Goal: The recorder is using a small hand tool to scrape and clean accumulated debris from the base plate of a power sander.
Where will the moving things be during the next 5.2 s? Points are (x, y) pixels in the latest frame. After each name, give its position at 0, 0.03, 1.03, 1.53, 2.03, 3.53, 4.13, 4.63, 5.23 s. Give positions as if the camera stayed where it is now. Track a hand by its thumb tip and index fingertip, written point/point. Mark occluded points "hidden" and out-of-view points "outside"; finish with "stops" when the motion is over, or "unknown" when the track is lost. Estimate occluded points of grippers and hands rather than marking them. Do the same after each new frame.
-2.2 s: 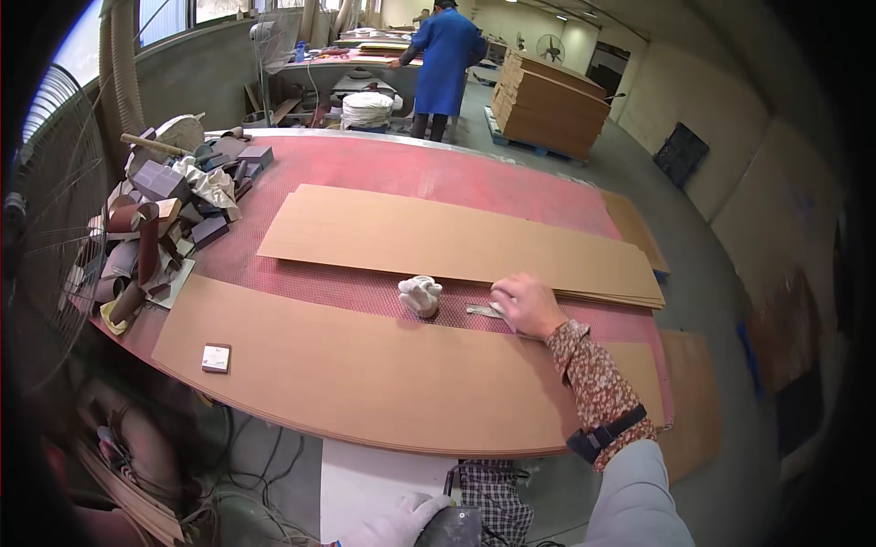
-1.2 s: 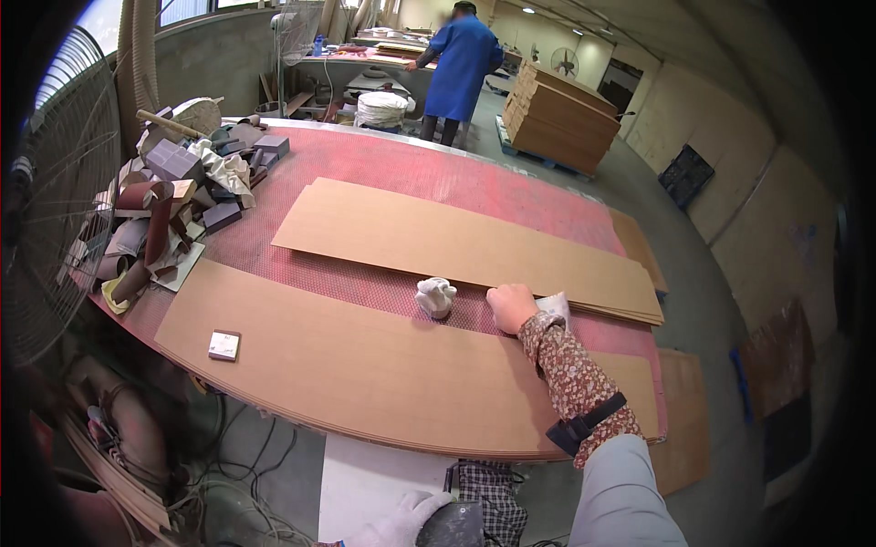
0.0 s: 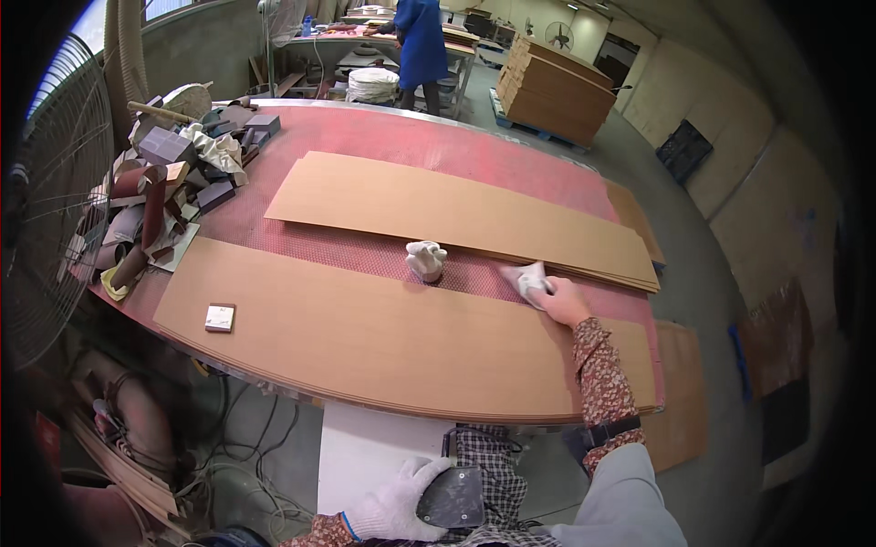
power sander with black square base: (452, 496) (451, 496) (446, 504) (433, 501) (436, 504) (435, 522) stops
small metal scraper: (546, 286) (537, 285) (494, 463) (478, 485) (480, 492) (479, 528) (478, 529) (480, 512) (471, 538)
small whitish plastic bag: (526, 280) (514, 280) (495, 295) (495, 295) hidden hidden hidden hidden hidden
left hand: (443, 529)/(451, 463) (442, 530)/(449, 465) (439, 532)/(426, 466) (433, 531)/(404, 462) (434, 532)/(406, 463) outside/(411, 489) stops
right hand: (528, 294)/(539, 286) (520, 294)/(528, 285) (487, 463)/(488, 468) (476, 487)/(469, 493) (478, 493)/(480, 494) (484, 527)/(495, 525) (483, 529)/(494, 528) (481, 523)/(489, 523) (474, 537)/(490, 539)

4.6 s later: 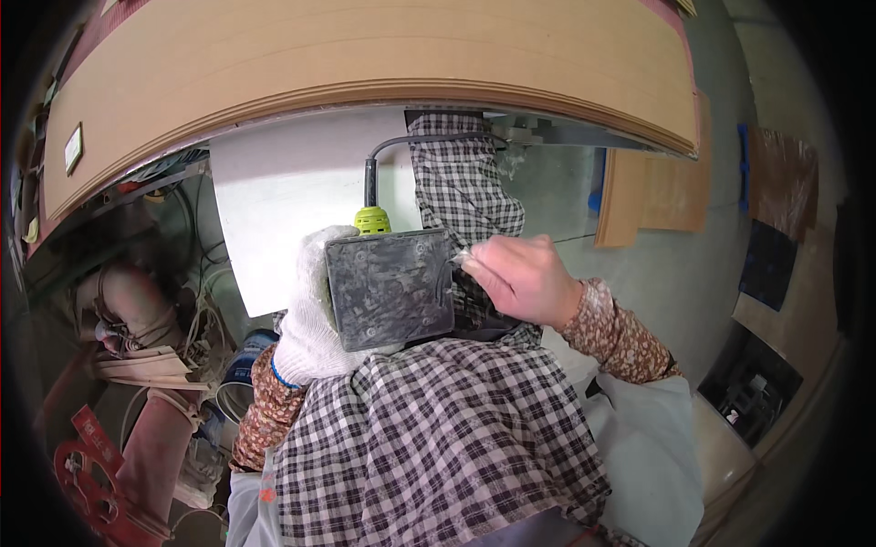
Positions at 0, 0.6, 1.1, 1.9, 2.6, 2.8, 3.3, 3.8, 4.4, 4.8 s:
power sander with black square base: (390, 289) (393, 290) (391, 289) (394, 288) (388, 282) (388, 286) (394, 275) stops
small metal scraper: (461, 257) (453, 301) (454, 288) (459, 311) (454, 289) (452, 303) (459, 281) (462, 279) (460, 281) (465, 276)
left hand: (399, 327)/(351, 233) (404, 331)/(357, 237) (405, 331)/(355, 236) (404, 330)/(356, 235) (408, 332)/(351, 234) (411, 335)/(348, 237) (416, 319)/(347, 228) (408, 308)/(348, 231) (316, 257)/(354, 225) (303, 246)/(356, 221)
right hand: (462, 281)/(473, 280) (455, 304)/(478, 307) (450, 295)/(471, 298) (461, 316)/(481, 318) (453, 298)/(466, 298) (456, 306)/(468, 308) (461, 289)/(478, 302) stops

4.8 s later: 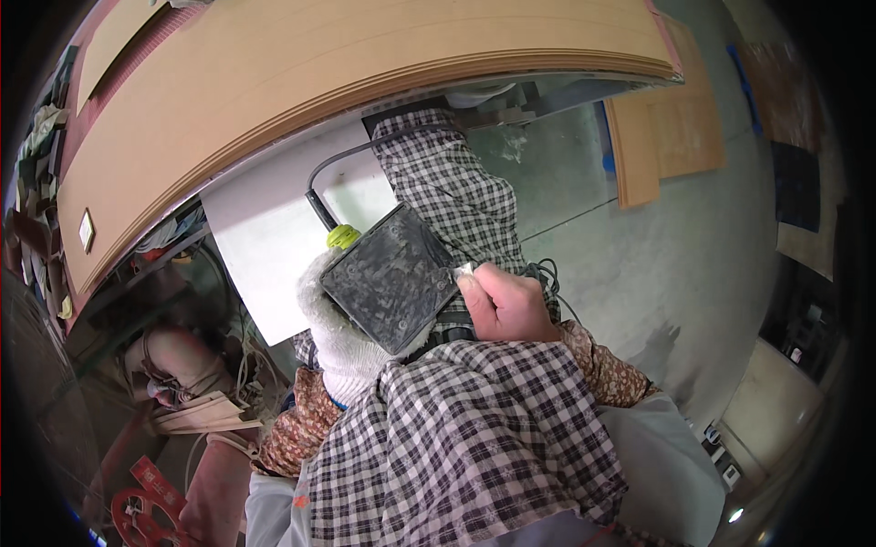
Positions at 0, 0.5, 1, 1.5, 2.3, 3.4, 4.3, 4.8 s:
left hand: (298, 275)/(343, 241) (320, 276)/(344, 242) (324, 293)/(333, 245) (309, 288)/(335, 247) (305, 280)/(346, 239) (346, 286)/(341, 242) (320, 274)/(334, 247) (363, 280)/(334, 240)
right hand: (460, 278)/(485, 300) (463, 280)/(488, 303) (466, 277)/(492, 299) (462, 277)/(491, 298) (464, 264)/(496, 272) (467, 268)/(498, 269) (462, 267)/(494, 264) (470, 280)/(505, 280)

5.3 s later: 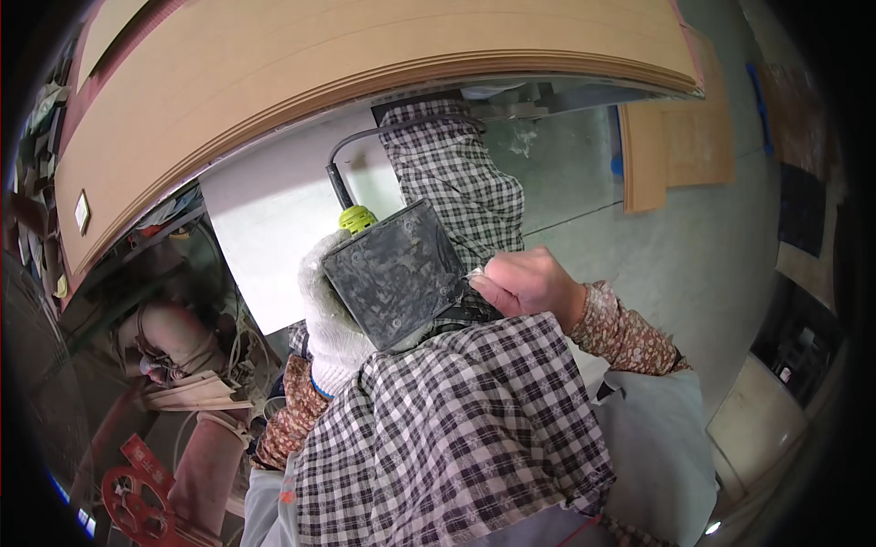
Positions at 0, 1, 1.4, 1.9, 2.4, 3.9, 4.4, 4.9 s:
power sander with black square base: (394, 273) (399, 270) (402, 265) (405, 262) (407, 261) (414, 251) stops
small metal scraper: (475, 275) (471, 271) (475, 272) (472, 273) (475, 267) (451, 293) (458, 263) (463, 250)
left hand: (397, 295)/(342, 240) (322, 249)/(388, 223) (314, 260)/(374, 221) (349, 248)/(391, 218) (410, 285)/(385, 229) (432, 288)/(357, 230) (354, 238)/(401, 211) (403, 281)/(389, 217)
right hand: (471, 284)/(504, 291) (465, 273)/(490, 296) (473, 277)/(493, 301) (466, 278)/(485, 302) (472, 270)/(488, 295) (442, 301)/(468, 320) (447, 272)/(470, 294) (451, 259)/(475, 285)

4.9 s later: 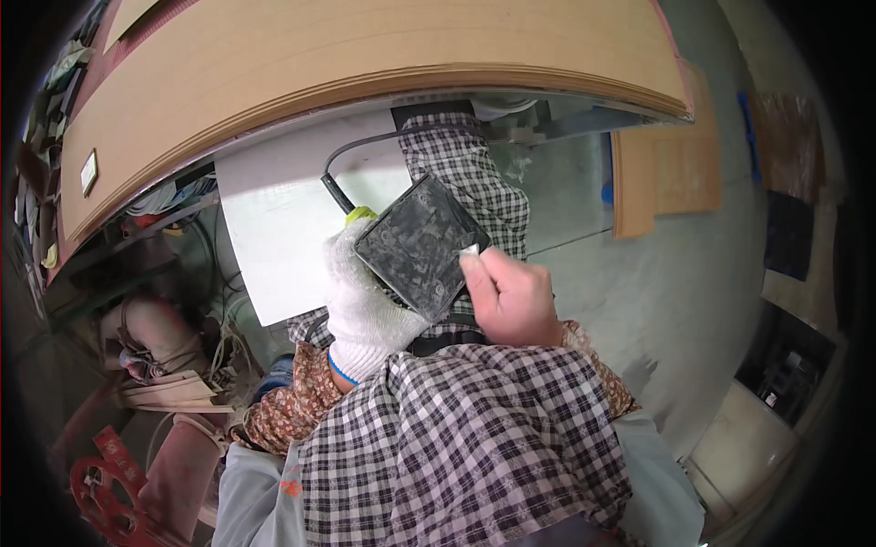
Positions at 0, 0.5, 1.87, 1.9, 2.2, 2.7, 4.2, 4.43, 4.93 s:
power sander with black square base: (422, 248) (418, 246) (421, 244) (422, 245) (419, 242) (419, 241) (379, 230) (379, 221) (359, 211)
small metal scraper: (471, 252) (474, 249) (474, 262) (488, 258) (468, 275) (455, 300) (440, 166) (449, 163) (450, 188)
left hand: (417, 271)/(399, 219) (345, 227)/(399, 210) (353, 217)/(408, 203) (350, 215)/(408, 201) (397, 254)/(382, 211) (439, 280)/(375, 217) (371, 296)/(338, 224) (362, 282)/(328, 235) (419, 272)/(312, 196)
right hand: (459, 259)/(480, 286) (466, 253)/(487, 287) (466, 272)/(483, 282) (477, 265)/(488, 270) (436, 298)/(435, 267) (432, 310)/(441, 287) (428, 174)/(427, 184) (431, 174)/(432, 189) (439, 191)/(426, 205)

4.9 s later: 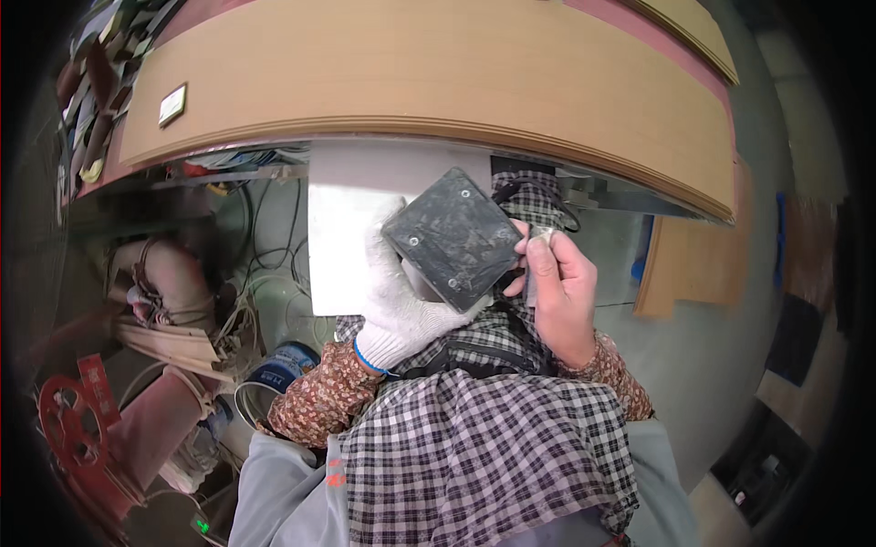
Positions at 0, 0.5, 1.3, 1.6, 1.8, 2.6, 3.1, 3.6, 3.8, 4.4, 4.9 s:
power sander with black square base: (454, 238) (454, 268) stops
small metal scraper: (539, 242) (530, 283) (519, 294) (525, 286) (514, 302) (536, 291) (520, 298) (489, 318) (521, 282) (506, 296) (535, 272)
left hand: (489, 305)/(410, 210) (434, 266)/(446, 240) (479, 324)/(413, 244) (484, 320)/(417, 241) (475, 317)/(421, 238) (478, 323)/(429, 245) (481, 314)/(421, 240) (486, 315)/(425, 243) (464, 289)/(444, 244) (471, 293)/(438, 239) (427, 258)/(450, 239)
right hand: (532, 243)/(514, 250) (527, 296)/(528, 304) (507, 305)/(520, 322) (515, 298)/(529, 318) (512, 306)/(525, 327) (526, 298)/(537, 316) (513, 303)/(527, 327) (485, 321)/(506, 344) (512, 288)/(524, 315) (507, 296)/(521, 320) (527, 282)/(538, 303)

